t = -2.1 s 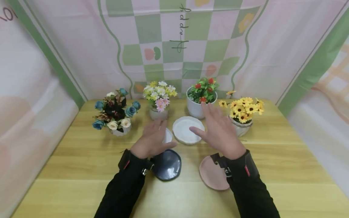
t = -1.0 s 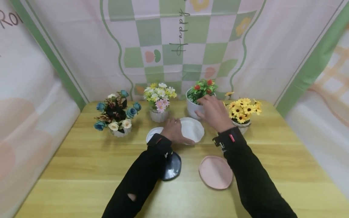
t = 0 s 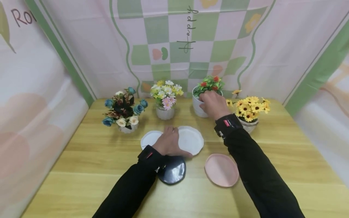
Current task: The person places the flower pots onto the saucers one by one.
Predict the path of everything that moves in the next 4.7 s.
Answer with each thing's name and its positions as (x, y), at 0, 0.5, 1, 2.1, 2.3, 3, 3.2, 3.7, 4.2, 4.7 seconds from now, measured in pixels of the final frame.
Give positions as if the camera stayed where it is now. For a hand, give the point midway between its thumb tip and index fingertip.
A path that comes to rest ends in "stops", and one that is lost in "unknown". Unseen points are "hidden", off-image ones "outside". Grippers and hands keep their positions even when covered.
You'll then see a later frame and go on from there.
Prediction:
white pot with red flowers and green leaves: (207, 98) (206, 98) (206, 98) (206, 106) (205, 108) (206, 118) (207, 121) (209, 122) (195, 122) (186, 131)
large white saucer: (188, 141) (182, 149) (182, 149) (182, 149) (182, 149) (182, 149) (182, 148) (182, 148) (182, 148) (182, 154)
small white saucer: (153, 142) (146, 147) (143, 144) stops
glossy black saucer: (171, 169) (167, 181) stops
left hand: (191, 142) (185, 150) (184, 151) unknown
right hand: (208, 105) (208, 105) (208, 105) (208, 114) (208, 117) (209, 128) (210, 131) (211, 131) (199, 137) (191, 145)

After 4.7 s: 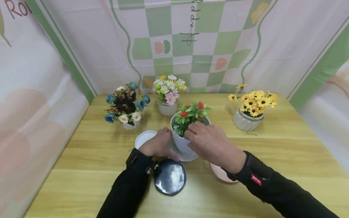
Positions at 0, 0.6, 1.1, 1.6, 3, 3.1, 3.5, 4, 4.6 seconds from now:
white pot with red flowers and green leaves: (190, 128) (186, 131) (187, 132) (187, 132) (192, 125) (194, 123) (197, 119) (201, 114) (202, 109)
large white saucer: (186, 151) (184, 153) (185, 154) (185, 154) (190, 148) (192, 147) (195, 144) (198, 138) (200, 132)
left hand: (185, 146) (185, 140) (185, 141) (184, 141) (187, 138) (188, 138) (192, 135) (195, 130) (197, 123)
right hand: (196, 142) (192, 146) (205, 158) (201, 150) (202, 140) (204, 138) (208, 136) (211, 130) (213, 125)

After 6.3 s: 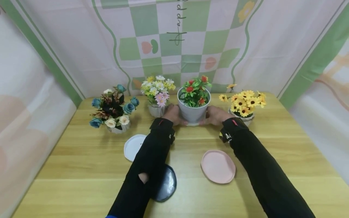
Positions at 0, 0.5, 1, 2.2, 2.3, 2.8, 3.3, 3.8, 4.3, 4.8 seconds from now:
pink saucer: (218, 167) (218, 167) (218, 167) (219, 166) (219, 166) (215, 163) (212, 160) stops
pot of yellow flowers: (243, 110) (243, 110) (243, 110) (243, 111) (242, 111) (241, 111) (240, 114) (239, 117) (239, 122) (238, 125)
left hand: (191, 116) (190, 116) (196, 137) (223, 168) (222, 168) (219, 164) (216, 162) stops
right hand: (208, 118) (211, 123) (243, 142) (246, 112) (246, 112) (245, 112) (244, 114) (242, 117) (240, 122) (238, 125)

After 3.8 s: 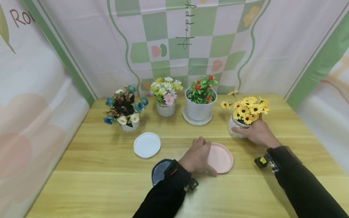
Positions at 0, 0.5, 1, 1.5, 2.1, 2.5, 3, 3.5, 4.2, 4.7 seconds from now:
pink saucer: (218, 158) (217, 158) (218, 158) (217, 158) (218, 162) (221, 169) (221, 171) (221, 171) hidden hidden
pot of yellow flowers: (245, 117) (244, 121) (244, 124) (241, 126) (231, 136) (227, 142) (224, 144) (222, 145) stops
right hand: (247, 117) (246, 121) (243, 124) (240, 128) (230, 140) (224, 147) (222, 149) (220, 150) (219, 152) (224, 156)

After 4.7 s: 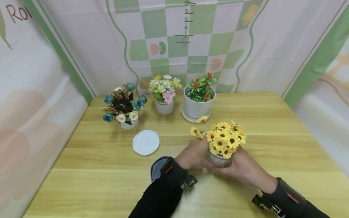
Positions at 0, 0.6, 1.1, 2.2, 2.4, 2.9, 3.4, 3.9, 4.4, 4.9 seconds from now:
pot of yellow flowers: (222, 145) (222, 145) (223, 144) (233, 133) (234, 131) (238, 125) (240, 118) (240, 113) stops
left hand: (221, 158) (221, 163) (220, 165) (230, 149) (231, 149) (236, 142) (238, 136) (238, 127) (238, 124) (235, 121)
right hand: (223, 153) (222, 155) (222, 155) (229, 144) (231, 143) (236, 137) (238, 131) (238, 124) (238, 123) (239, 118)

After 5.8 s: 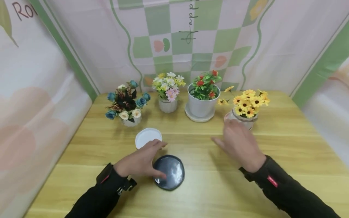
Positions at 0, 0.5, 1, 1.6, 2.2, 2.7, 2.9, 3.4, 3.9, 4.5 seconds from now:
glossy black saucer: (168, 173) (167, 173) (166, 168) (172, 157) stops
pot of white, yellow and pink daisies: (168, 93) (168, 93) (168, 92) (169, 94) (170, 97) (171, 102) (172, 103) (176, 109) (179, 114) (185, 119)
left hand: (175, 159) (174, 172) (173, 168) (177, 159) (178, 159) stops
right hand: (225, 135) (181, 103) (171, 93) (173, 97) (174, 101) (177, 105) (179, 105) (180, 113) (182, 118) (190, 125)

